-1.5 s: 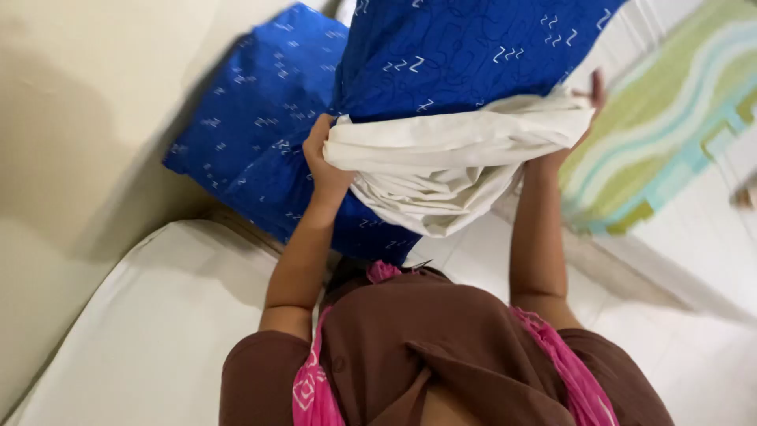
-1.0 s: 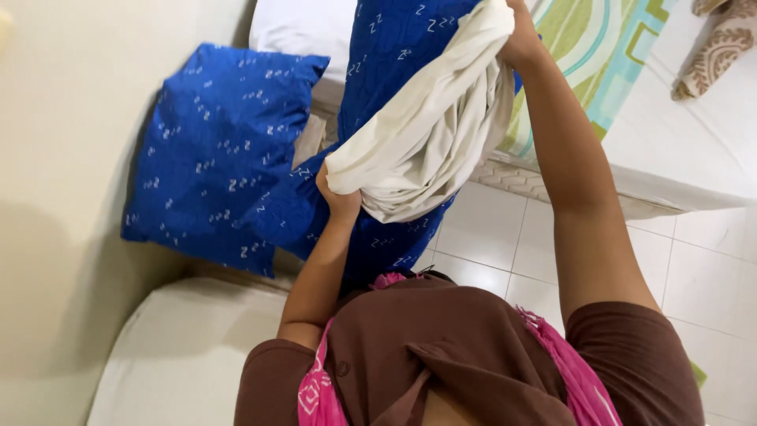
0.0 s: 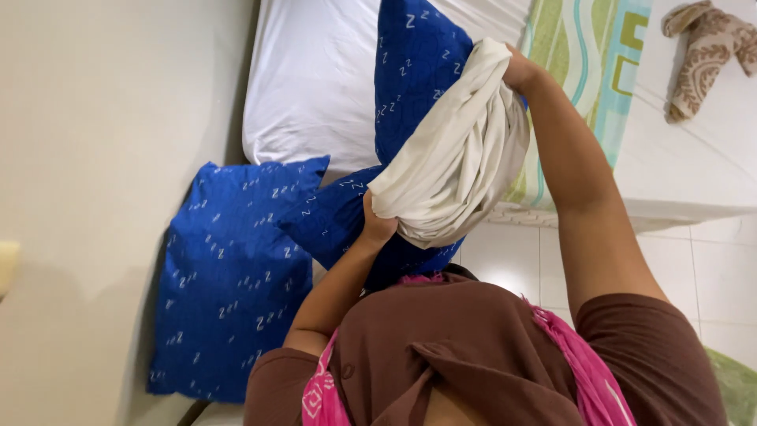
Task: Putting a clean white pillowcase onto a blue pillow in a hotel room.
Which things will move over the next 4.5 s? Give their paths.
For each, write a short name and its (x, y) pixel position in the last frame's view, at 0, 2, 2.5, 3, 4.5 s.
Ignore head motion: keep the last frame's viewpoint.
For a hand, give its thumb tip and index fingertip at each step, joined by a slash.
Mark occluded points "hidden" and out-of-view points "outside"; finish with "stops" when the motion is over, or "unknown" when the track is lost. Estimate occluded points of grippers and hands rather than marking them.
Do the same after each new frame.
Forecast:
white pillowcase: (455, 151) outside outside outside outside
blue pillow with Z pattern: (402, 154) (497, 14) (497, 17) (497, 17) outside
left hand: (400, 196)/(398, 177) outside outside outside outside

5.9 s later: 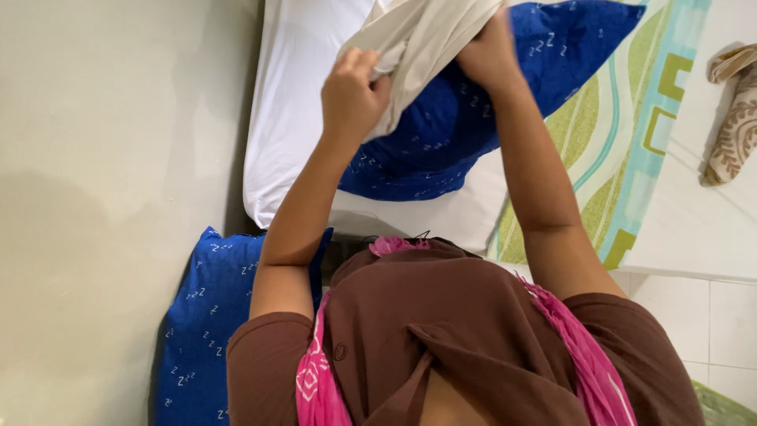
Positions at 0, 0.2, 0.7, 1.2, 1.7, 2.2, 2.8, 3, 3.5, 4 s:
white pillowcase: (420, 45) (435, 30) (421, 80) (428, 62) (406, 80) (365, 59) (361, 59) (357, 64) (355, 66) (377, 78)
blue pillow with Z pattern: (455, 106) (455, 110) (454, 126) (430, 139) (426, 152) (435, 125) (406, 153) (409, 155) (408, 158) (401, 162)
left hand: (377, 76)/(374, 60) (332, 41)/(327, 30) (347, 72)/(358, 60) (298, 47)/(299, 38) (337, 62)/(333, 10) (453, 60)/(442, 23) (473, 100)/(475, 96) (475, 109)/(472, 64) (485, 103)/(477, 79) (430, 11)/(426, 13)

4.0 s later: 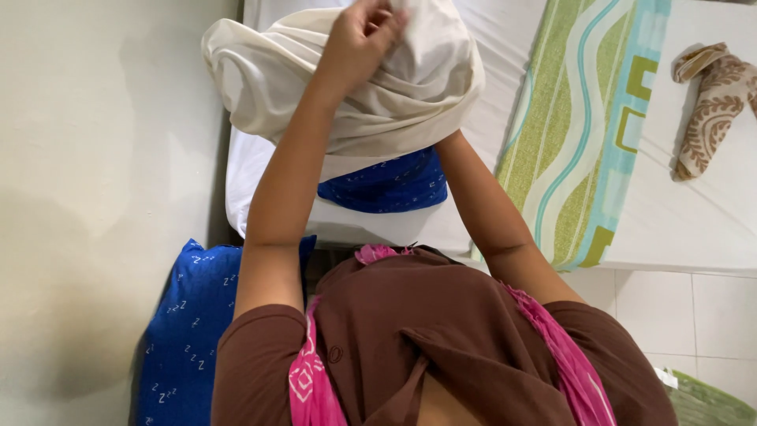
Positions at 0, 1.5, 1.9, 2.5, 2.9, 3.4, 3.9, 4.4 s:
white pillowcase: (355, 85) (346, 93) (346, 90) (343, 88) (344, 92) (342, 101) (346, 103) (339, 108)
blue pillow with Z pattern: (384, 168) (392, 173) (397, 175) (391, 173) (394, 175) (392, 185) (396, 179) (405, 183)
left hand: (402, 18)/(399, 20) (443, 70)/(423, 38) (444, 88)/(437, 59) (422, 109)/(411, 114) (448, 81)/(419, 44) (451, 102)/(416, 64) (441, 49)/(407, 46) (458, 64)/(419, 72)
right hand: (426, 65)/(427, 38) (468, 183)/(466, 154) (467, 195)/(465, 165) (462, 208)/(459, 176) (416, 79)/(414, 53) (427, 88)/(420, 63) (438, 153)/(434, 123) (458, 101)/(452, 92)

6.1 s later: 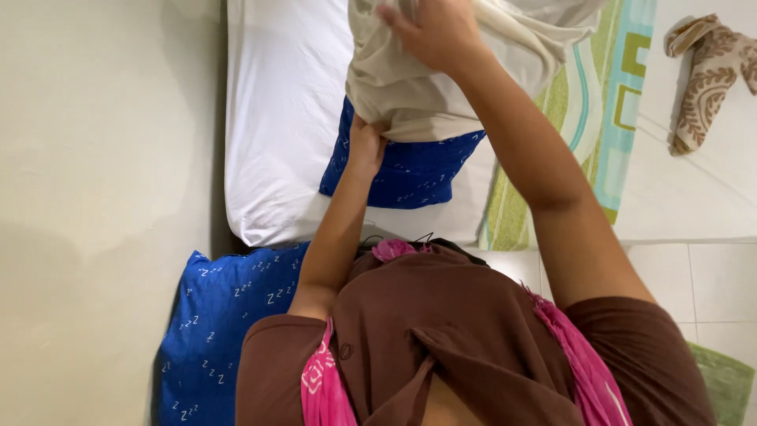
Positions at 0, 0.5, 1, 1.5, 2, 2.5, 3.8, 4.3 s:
white pillowcase: (444, 71) (488, 73) (476, 94) (446, 82) (431, 74) (410, 50) (356, 107) (404, 77)
blue pillow with Z pattern: (405, 151) (421, 156) (403, 149) (415, 156) (418, 160) (413, 137) (411, 169) (432, 172)
left hand: (382, 127)/(375, 97) (381, 97)/(391, 103) (370, 126)/(368, 136) (369, 136)/(363, 130) (371, 145)/(370, 131) (398, 146)/(382, 126) (426, 131)/(409, 132) (467, 50)/(442, 64)

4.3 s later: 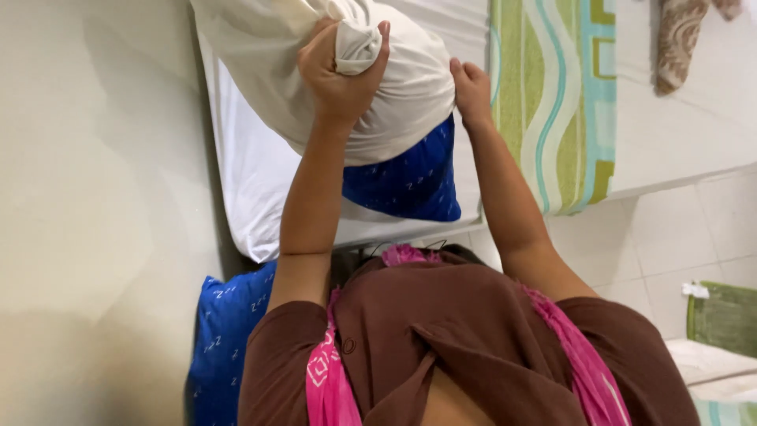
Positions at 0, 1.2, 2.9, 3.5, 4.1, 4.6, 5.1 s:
white pillowcase: (349, 73) (368, 84) (343, 87) (405, 75) (391, 67) (378, 67) (385, 59)
blue pillow with Z pattern: (396, 160) (380, 176) (378, 173) (402, 155) (391, 152) (399, 159) (402, 151)
left hand: (389, 33)/(369, 51) (286, 37)/(265, 31) unknown
right hand: (453, 60)/(453, 82) (408, 136)/(408, 128) (420, 139)/(414, 130) (451, 127)/(445, 113) (414, 127)/(415, 121) (427, 109)/(425, 85) (423, 109)/(434, 92)

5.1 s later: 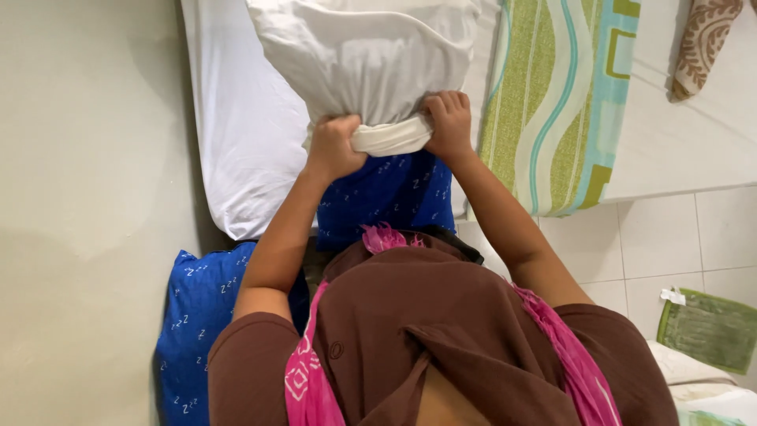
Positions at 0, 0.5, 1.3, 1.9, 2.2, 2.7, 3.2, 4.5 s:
white pillowcase: (373, 65) (390, 61) (377, 68) (360, 81) (382, 60) (343, 53) (350, 39) (373, 117)
blue pillow with Z pattern: (384, 168) (386, 165) (385, 160) (374, 165) (381, 152) (351, 159) (375, 150) (378, 206)
left hand: (360, 139)/(354, 134) (369, 125)/(366, 104) (339, 135)/(334, 119) (296, 142)/(290, 123) (371, 167)/(357, 123) (330, 97)/(323, 82) (309, 88)/(294, 78) (364, 149)/(357, 151)
right hand: (412, 123)/(425, 107) (413, 108)/(418, 89) (459, 93)/(466, 88) (424, 134)/(426, 123) (413, 130)/(418, 114) (400, 133)/(392, 105) (426, 48)/outside (379, 190)/(384, 180)

